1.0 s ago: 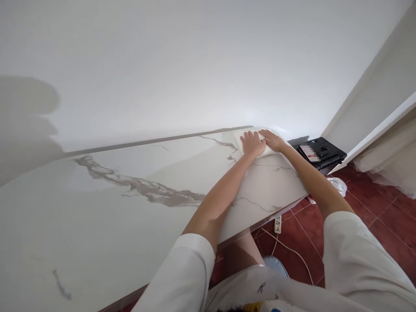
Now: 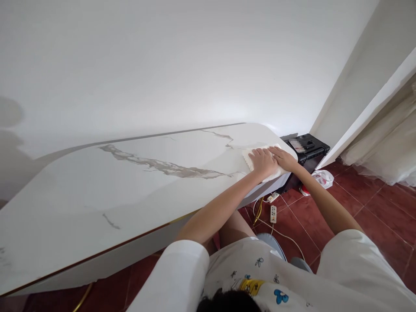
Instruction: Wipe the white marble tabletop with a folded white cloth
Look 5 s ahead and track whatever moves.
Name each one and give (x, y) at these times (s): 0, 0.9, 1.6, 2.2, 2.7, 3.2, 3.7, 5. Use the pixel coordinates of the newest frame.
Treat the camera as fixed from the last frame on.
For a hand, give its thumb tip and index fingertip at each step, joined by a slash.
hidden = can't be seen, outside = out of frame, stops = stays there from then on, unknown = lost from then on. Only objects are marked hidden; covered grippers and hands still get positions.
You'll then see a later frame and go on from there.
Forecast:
folded white cloth: (265, 164) (250, 142) (241, 132) (260, 136) (277, 152) (260, 167) (161, 205) (63, 174)
left hand: (272, 156)/(264, 152) (254, 136)/(251, 135) (246, 125)/(241, 124) (265, 131)/(258, 127) (282, 146)/(275, 140) (265, 163)/(261, 154) (159, 201)/(166, 182) (53, 170)/(60, 163)
right hand: (273, 155)/(265, 149) (257, 136)/(251, 132) (248, 125)/(242, 123) (266, 131)/(260, 127) (284, 145)/(277, 140) (268, 161)/(264, 154) (163, 199)/(168, 185) (64, 166)/(74, 163)

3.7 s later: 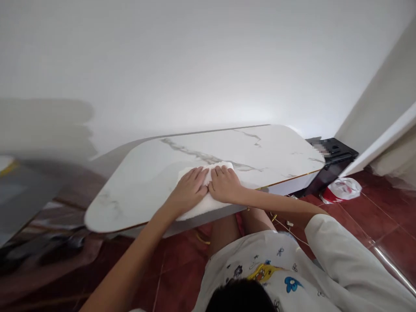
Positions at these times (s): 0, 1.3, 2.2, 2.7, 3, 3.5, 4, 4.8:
folded white cloth: (205, 188) (141, 157) (166, 147) (167, 153) (163, 162) (140, 191) (137, 208) (175, 171)
left hand: (205, 185)/(208, 171) (137, 154)/(140, 149) (162, 143)/(164, 137) unknown
right hand: (209, 182)/(211, 173) (143, 152)/(147, 151) (167, 140)/(168, 138) (169, 147)/(170, 144) (164, 156)/(167, 153) (142, 182)/(146, 176) (140, 202)/(141, 193) (179, 165)/(177, 163)

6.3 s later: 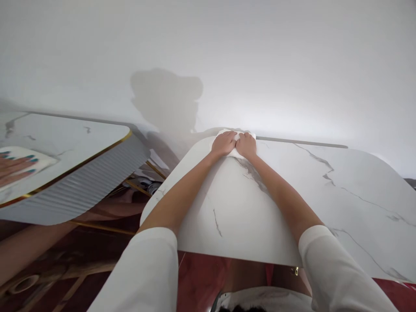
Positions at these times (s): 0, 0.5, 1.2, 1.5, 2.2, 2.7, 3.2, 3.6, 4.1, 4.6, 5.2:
folded white cloth: (235, 145) (239, 154) (227, 179) (215, 192) (227, 209) (239, 169) (237, 151) (239, 145) (247, 147) (250, 158) (240, 178)
left hand: (232, 140)/(237, 135) (237, 149)/(242, 142) (223, 174)/(231, 162) (214, 189)/(221, 173) (224, 204)/(229, 186) (237, 166)/(244, 158) (235, 147)/(240, 140) (237, 141)/(242, 136) (245, 143)/(250, 137) (247, 153)/(253, 148) (237, 174)/(244, 163)
right hand: (240, 139)/(239, 137) (244, 150)/(244, 146) (230, 175)/(232, 167) (219, 188)/(222, 178) (232, 204)/(231, 192) (243, 165)/(243, 160) (241, 146)/(240, 143) (244, 140)/(242, 138) (252, 143)/(251, 139) (254, 154)/(254, 149) (243, 175)/(245, 166)

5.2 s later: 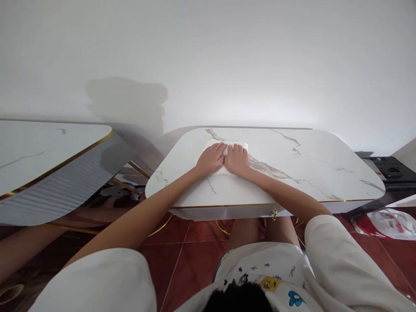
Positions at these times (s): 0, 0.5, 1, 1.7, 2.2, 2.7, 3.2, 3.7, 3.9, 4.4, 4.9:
folded white cloth: (226, 159) (214, 178) (224, 186) (232, 154) (229, 139) (234, 134) (239, 139) (235, 152) (228, 161) (219, 179) (237, 180)
left hand: (223, 155)/(228, 147) (212, 173)/(217, 161) (222, 183)/(223, 169) (229, 151)/(233, 146) (226, 137)/(230, 133) (231, 131)/(235, 129) (235, 137)/(239, 133) (232, 150)/(236, 143) (226, 158)/(230, 149) (217, 177)/(221, 164) (235, 177)/(234, 164)
right hand: (228, 154)/(229, 148) (216, 172)/(218, 163) (227, 181)/(225, 170) (235, 149)/(232, 145) (232, 135)/(229, 132) (237, 130)/(234, 126) (241, 135)/(240, 131) (236, 150)/(236, 143) (231, 157)/(231, 151) (221, 175)/(220, 164) (241, 175)/(236, 165)

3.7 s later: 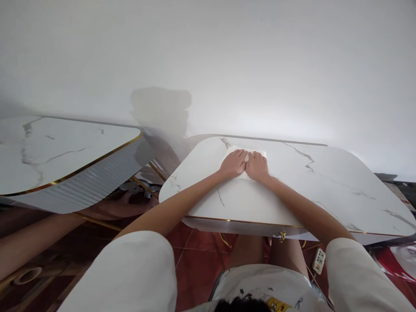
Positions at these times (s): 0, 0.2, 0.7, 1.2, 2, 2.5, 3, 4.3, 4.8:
folded white cloth: (246, 164) (239, 172) (229, 190) (246, 193) (249, 155) (249, 146) (257, 146) (239, 192) (252, 196)
left hand: (244, 161)/(248, 155) (238, 169)/(242, 160) (227, 188)/(233, 174) (245, 190)/(245, 176) (248, 153)/(251, 149) (249, 144)/(251, 140) (255, 143)/(257, 141) (238, 190)/(242, 176) (252, 195)/(254, 180)
right hand: (248, 161)/(248, 154) (243, 169)/(243, 162) (232, 187)/(232, 175) (251, 189)/(247, 177) (254, 151)/(250, 147) (254, 142)/(250, 138) (261, 142)/(257, 139) (245, 189)/(244, 177) (258, 193)/(253, 180)

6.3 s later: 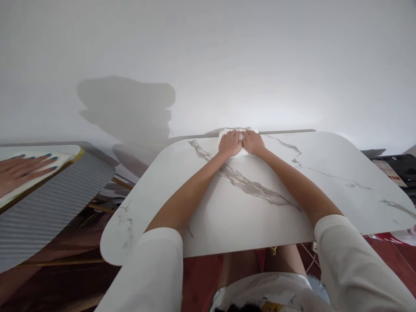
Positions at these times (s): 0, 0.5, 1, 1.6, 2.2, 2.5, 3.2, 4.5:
folded white cloth: (240, 142) (245, 148) (242, 162) (230, 202) (247, 211) (248, 179) (238, 146) (241, 183)
left hand: (239, 141)/(242, 136) (242, 147)/(246, 140) (240, 160)/(244, 151) (229, 197)/(233, 179) (247, 208)/(246, 189) (248, 177)/(249, 166) (237, 143)/(240, 138) (240, 183)/(242, 169)
right hand: (245, 138)/(242, 134) (249, 145)/(247, 140) (247, 158)/(245, 152) (236, 196)/(235, 182) (253, 205)/(246, 189) (254, 174)/(249, 165) (243, 140)/(238, 137) (246, 180)/(243, 168)

